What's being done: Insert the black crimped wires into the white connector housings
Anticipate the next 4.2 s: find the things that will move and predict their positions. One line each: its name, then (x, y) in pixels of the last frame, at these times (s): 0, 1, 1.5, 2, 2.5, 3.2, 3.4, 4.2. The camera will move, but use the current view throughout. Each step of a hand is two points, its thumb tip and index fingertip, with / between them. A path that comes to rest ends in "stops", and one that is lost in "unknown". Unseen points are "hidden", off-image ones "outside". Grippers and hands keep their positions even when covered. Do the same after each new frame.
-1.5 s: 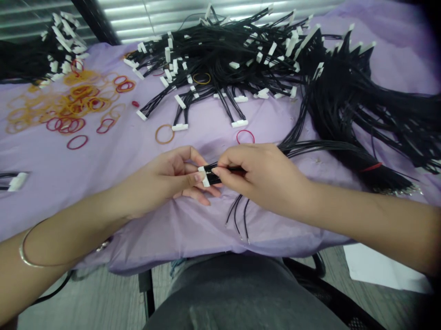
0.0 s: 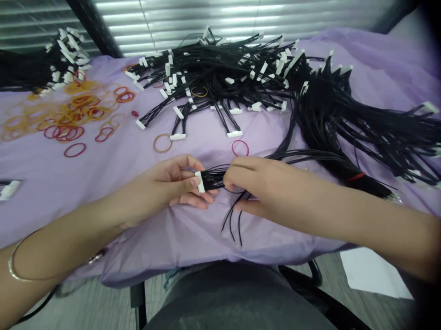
pair of black crimped wires: (232, 210) (212, 193) (221, 184) (220, 185) (219, 185) (214, 184) (214, 185) hidden
right hand: (241, 200)/(233, 193) (221, 193)/(219, 200) (232, 181)/(236, 189) (229, 185)/(233, 193) (227, 186)/(230, 192) (220, 185)/(222, 189) (219, 184)/(222, 188) (211, 188)/(212, 191)

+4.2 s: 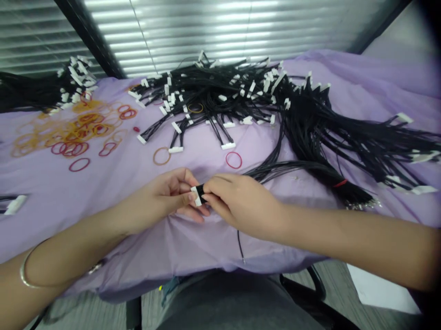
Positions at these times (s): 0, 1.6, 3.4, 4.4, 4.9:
black wire harness with wide white connector: (202, 193) (212, 173) outside hidden hidden
single black crimped wire: (239, 240) (239, 240) (233, 193) (160, 145) (161, 164)
large bundle of black wires: (308, 136) (308, 136) (308, 136) (304, 131) (358, 23)
right hand: (207, 199)/(209, 202) (224, 187)/(214, 167) outside (313, 181)/(319, 141) unknown

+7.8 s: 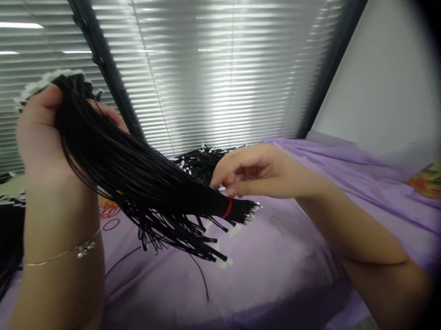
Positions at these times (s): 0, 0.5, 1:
large bundle of black wires: (134, 170) (135, 179) (155, 181)
red rubber band: (228, 208) (184, 239) (195, 233)
right hand: (227, 195)/(209, 183) (195, 229)/(193, 230) (204, 222)/(200, 223)

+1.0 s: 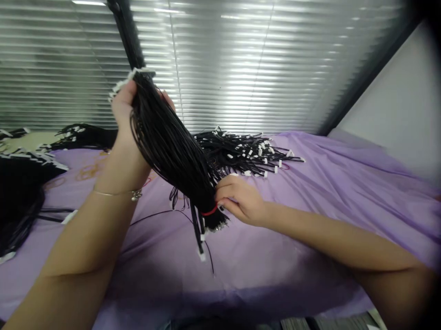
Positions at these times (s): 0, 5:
red rubber band: (210, 211) (268, 159)
right hand: (220, 202)/(215, 202) (279, 159)/(277, 162)

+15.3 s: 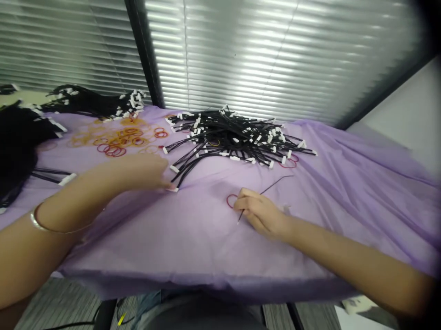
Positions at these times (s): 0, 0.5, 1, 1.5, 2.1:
single black crimped wire: (263, 192) (260, 186) (272, 180) (275, 177) (281, 186)
black wire harness with white connectors: (193, 163) (192, 154) (234, 198) (240, 203) (229, 194)
left hand: (175, 188)/(162, 185) (182, 163)/(177, 172) (205, 221)/(223, 227) (215, 215)/(217, 220) (194, 171)/(181, 187)
right hand: (242, 211)/(234, 212) (235, 213)/(228, 213) (241, 210)/(238, 211) (239, 204)/(235, 205) (251, 217)/(242, 219)

